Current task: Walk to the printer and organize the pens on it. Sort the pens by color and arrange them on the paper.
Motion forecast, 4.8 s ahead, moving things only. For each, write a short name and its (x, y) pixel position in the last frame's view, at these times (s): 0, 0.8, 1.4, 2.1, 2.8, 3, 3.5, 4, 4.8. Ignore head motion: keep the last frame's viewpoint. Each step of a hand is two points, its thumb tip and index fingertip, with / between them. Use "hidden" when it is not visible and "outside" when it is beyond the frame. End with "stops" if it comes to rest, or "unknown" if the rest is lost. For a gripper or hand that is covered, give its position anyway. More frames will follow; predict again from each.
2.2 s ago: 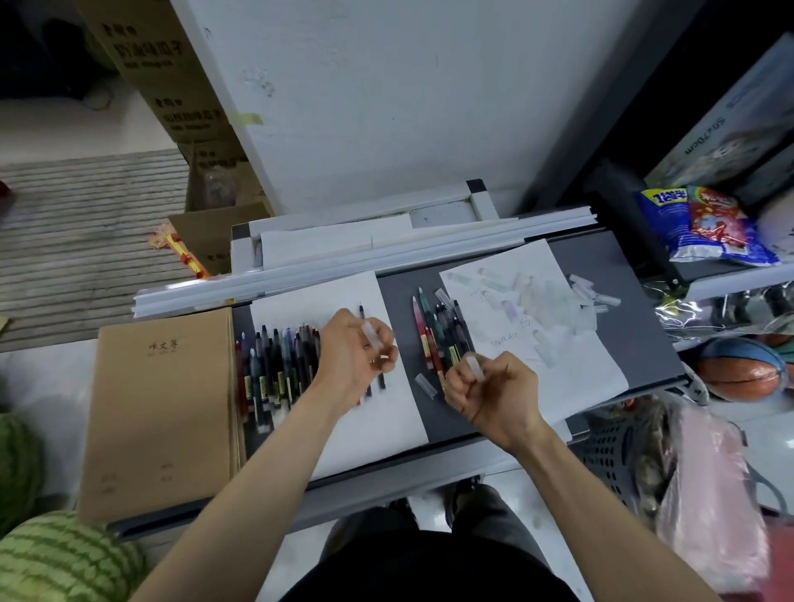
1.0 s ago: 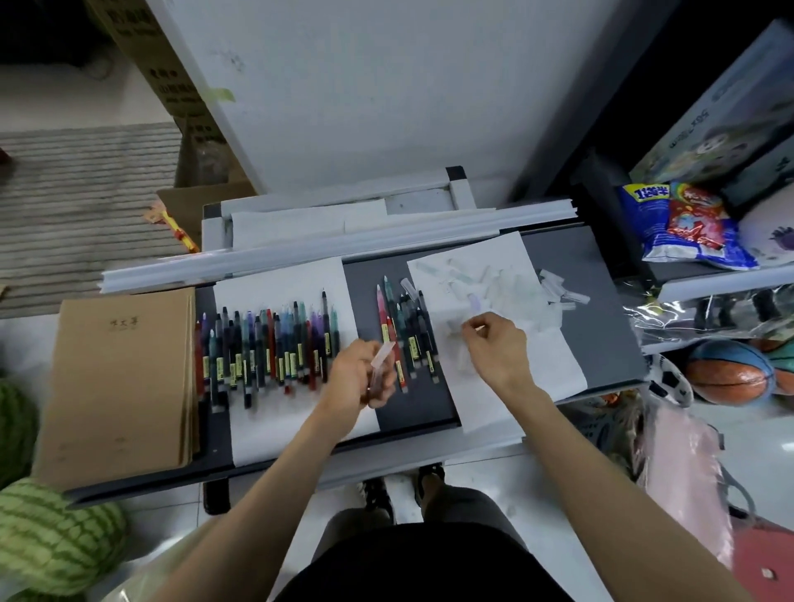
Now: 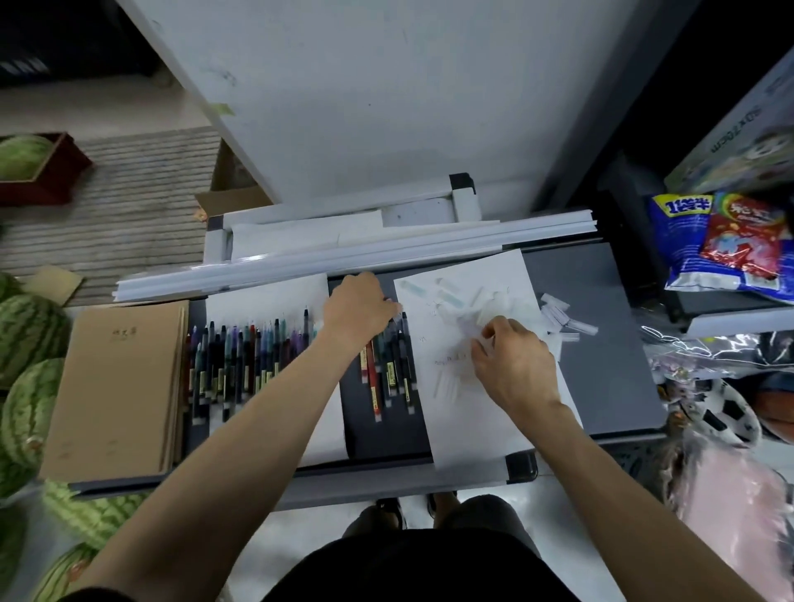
bunch of pink, red and green pens: (372, 366) (372, 366) (372, 366) (372, 366) (372, 366) (372, 366) (372, 366) (362, 338) (367, 326)
bunch of black pens: (397, 360) (397, 360) (397, 360) (397, 360) (397, 360) (397, 360) (397, 360) (397, 360) (385, 341)
left hand: (392, 306)/(373, 316) (477, 331)/(471, 316) (480, 346)/(471, 312) (477, 329)/(473, 297) (478, 329)/(471, 294) (481, 329)/(472, 293) (392, 364)/(385, 333) (374, 371)/(354, 362) (371, 361)/(355, 361)
right hand: (480, 339)/(491, 339) (516, 348)/(519, 340) (529, 326)/(536, 297) (545, 321)/(550, 303) (538, 317)/(544, 294) (541, 316)/(546, 292) (443, 348)/(444, 324) (411, 339)/(428, 336) (387, 348)/(398, 353)

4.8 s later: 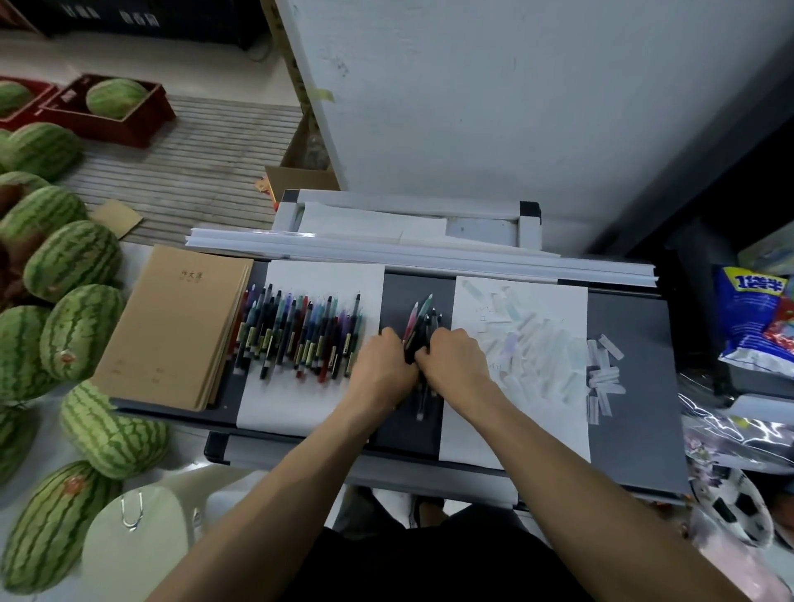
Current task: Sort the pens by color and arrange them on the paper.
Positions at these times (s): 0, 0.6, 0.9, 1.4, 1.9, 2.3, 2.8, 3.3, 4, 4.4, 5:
bunch of pink, red and green pens: (414, 323) (434, 329) (430, 320) (402, 305) (399, 304) (403, 300) (392, 304) (386, 308) (352, 305) (349, 306) (348, 318)
bunch of black pens: (428, 341) (460, 325) (481, 329) (464, 305) (446, 298) (434, 300) (444, 310) (442, 316) (385, 314) (367, 317) (367, 327)
left hand: (409, 356)/(395, 352) (411, 354)/(404, 343) (405, 344)/(402, 343) (408, 324)/(412, 329) (407, 316)/(410, 324) (417, 314)/(423, 307) (405, 301)/(403, 309) (406, 300)/(402, 305) (354, 324)/(349, 315) (351, 331)/(342, 304) (342, 338)/(338, 312)
right hand: (428, 348)/(437, 355) (450, 336)/(456, 350) (477, 327)/(466, 341) (459, 303)/(442, 321) (434, 292)/(434, 303) (415, 294)/(417, 307) (430, 287)/(436, 319) (432, 296)/(439, 330) (379, 329)/(376, 331) (366, 328)/(372, 323) (380, 333)/(386, 327)

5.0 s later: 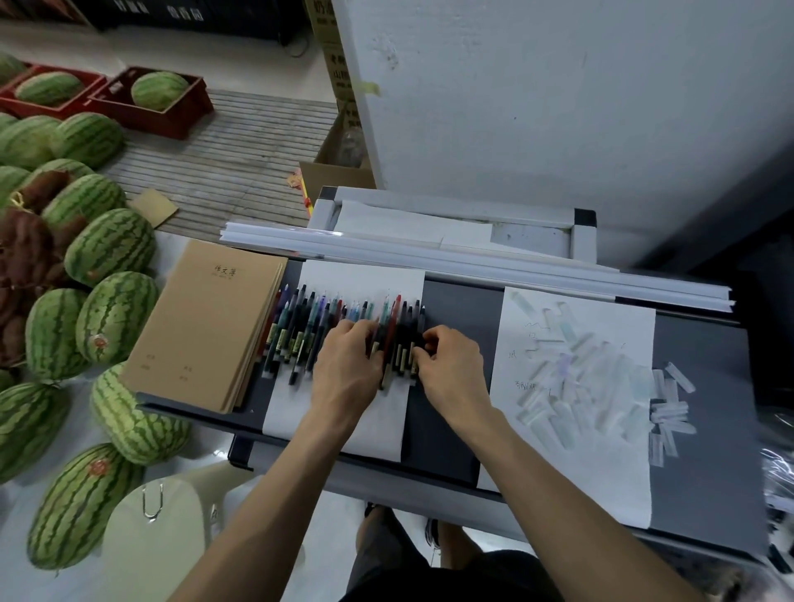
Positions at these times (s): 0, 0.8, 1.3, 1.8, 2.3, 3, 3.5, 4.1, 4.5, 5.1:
black gel pen: hidden hidden hidden hidden hidden hidden (437, 352) (459, 384) (475, 401) (456, 393)
translucent pen cap: hidden hidden hidden hidden hidden hidden (523, 370) (544, 356) (514, 379) (478, 377)
left hand: (378, 348)/(374, 320) (377, 366)/(375, 354) (404, 379)/(400, 365) (403, 374)/(399, 372) (420, 346)/(410, 347) (405, 355)/(400, 356) (430, 366)/(421, 384) (457, 382)/(475, 371) (470, 389)/(477, 413) (460, 386)/(453, 411)
right hand: (418, 345)/(424, 339) (426, 363)/(438, 345) (495, 414)/(505, 387) (527, 421)/(527, 401) (524, 416)/(527, 389) (542, 402)/(538, 401) (519, 381)/(515, 362) (557, 365)/(544, 358) (524, 379)/(512, 380) (498, 373)/(495, 375)

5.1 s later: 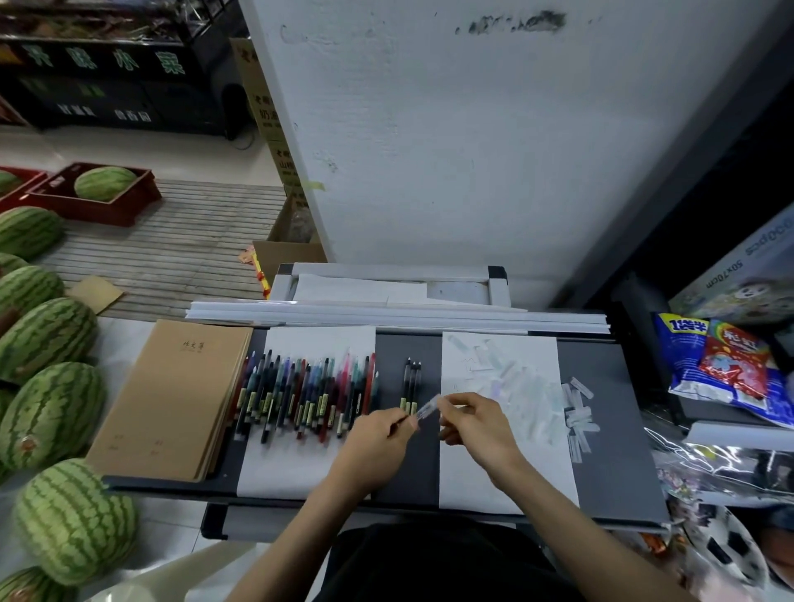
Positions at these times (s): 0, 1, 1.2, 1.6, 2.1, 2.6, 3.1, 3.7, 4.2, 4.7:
black gel pen: (409, 421) (388, 391) (388, 391) (388, 391) (388, 391) (388, 391) (388, 391) (388, 391) (387, 382) (385, 368)
translucent pen cap: (428, 408) (399, 371) (399, 371) (399, 371) (399, 371) (399, 371) (399, 371) (399, 371) (394, 356) (385, 344)
pair of black pens: (411, 384) (417, 381) (420, 379) (410, 387) (373, 389) hidden hidden hidden hidden hidden
left hand: (413, 415)/(410, 439) (375, 410)/(379, 407) (370, 408)/(368, 383) (372, 408)/(354, 390) (335, 399)/(330, 412) (268, 393)/(263, 400) (274, 388)/(265, 379) (303, 396)/(308, 378) (377, 420)/(379, 413) (376, 404)/(377, 393)
right hand: (442, 401)/(440, 404) (420, 403)/(432, 405) (424, 404)/(433, 407) (403, 408)/(419, 414) (363, 406)/(379, 415) (319, 398)/(328, 394) (313, 395)/(320, 399) (375, 393)/(379, 401) (392, 395)/(395, 402) (397, 386)/(403, 392)

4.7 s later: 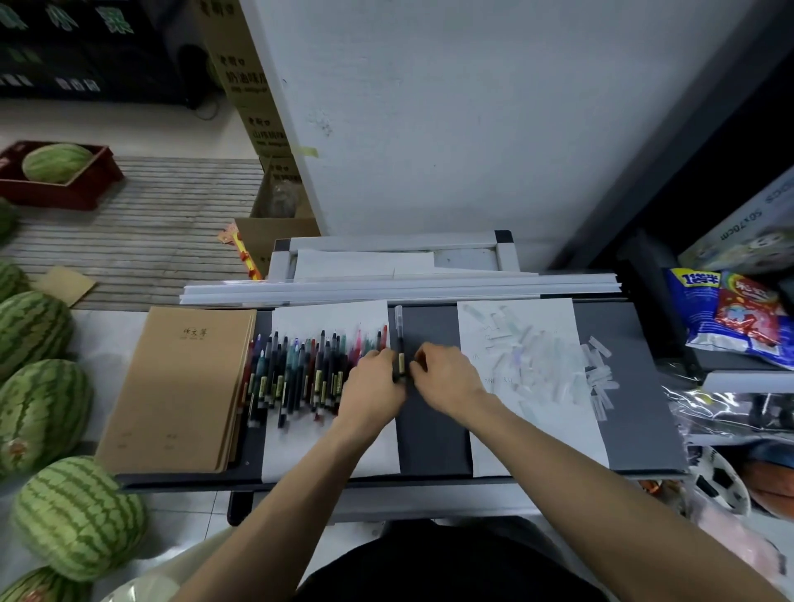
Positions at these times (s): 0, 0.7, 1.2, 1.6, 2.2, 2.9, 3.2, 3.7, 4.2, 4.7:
purple gel pen: hidden hidden hidden hidden (722, 382) (655, 413) (571, 408) (433, 365) (421, 354) (415, 342)
translucent pen cap: hidden hidden hidden hidden (580, 357) (582, 379) (533, 372) (432, 336) (419, 319) (411, 318)
left hand: (398, 379)/(397, 368) (474, 417)/(474, 395) (366, 385)/(362, 378) (355, 383)/(353, 393) (500, 379)/(506, 389) (505, 387)/(488, 412) (491, 377)/(478, 412) (419, 357)/(426, 387) (363, 382)/(371, 392) (272, 376)/(271, 379)
right hand: (417, 360)/(422, 365) (528, 414)/(529, 397) (528, 411)/(526, 407) (519, 400)/(522, 400) (546, 352)/(528, 345) (520, 379)/(520, 378) (495, 366)/(498, 379) (421, 343)/(421, 360) (421, 332)/(426, 349) (440, 343)/(437, 343)

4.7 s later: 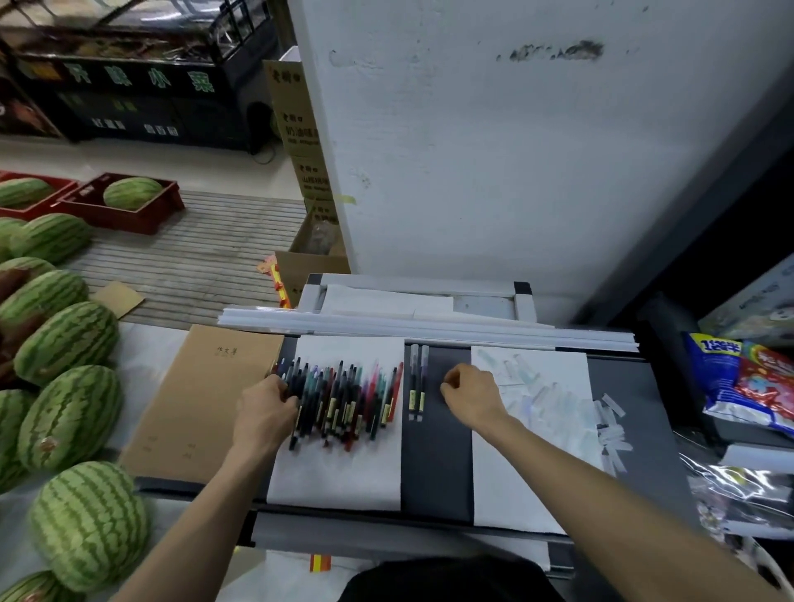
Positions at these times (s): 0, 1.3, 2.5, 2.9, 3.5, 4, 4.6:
dark gel pen: hidden (350, 386) (444, 403) (439, 408) (446, 400) (443, 402) (424, 396)
translucent pen cap: hidden hidden (490, 382) (467, 391) (469, 379) (450, 372) (428, 364)
left hand: (289, 399)/(288, 401) (350, 396)/(351, 415) (428, 403)/(441, 411) (427, 406)/(440, 415) (449, 397)/(437, 428) (324, 405)/(320, 409) (325, 408)/(321, 420)
right hand: (451, 384)/(448, 384) (492, 361)/(492, 366) (486, 375)/(481, 391) (468, 395)/(463, 392) (458, 394)/(449, 413) (446, 386)/(451, 404) (502, 377)/(500, 374)

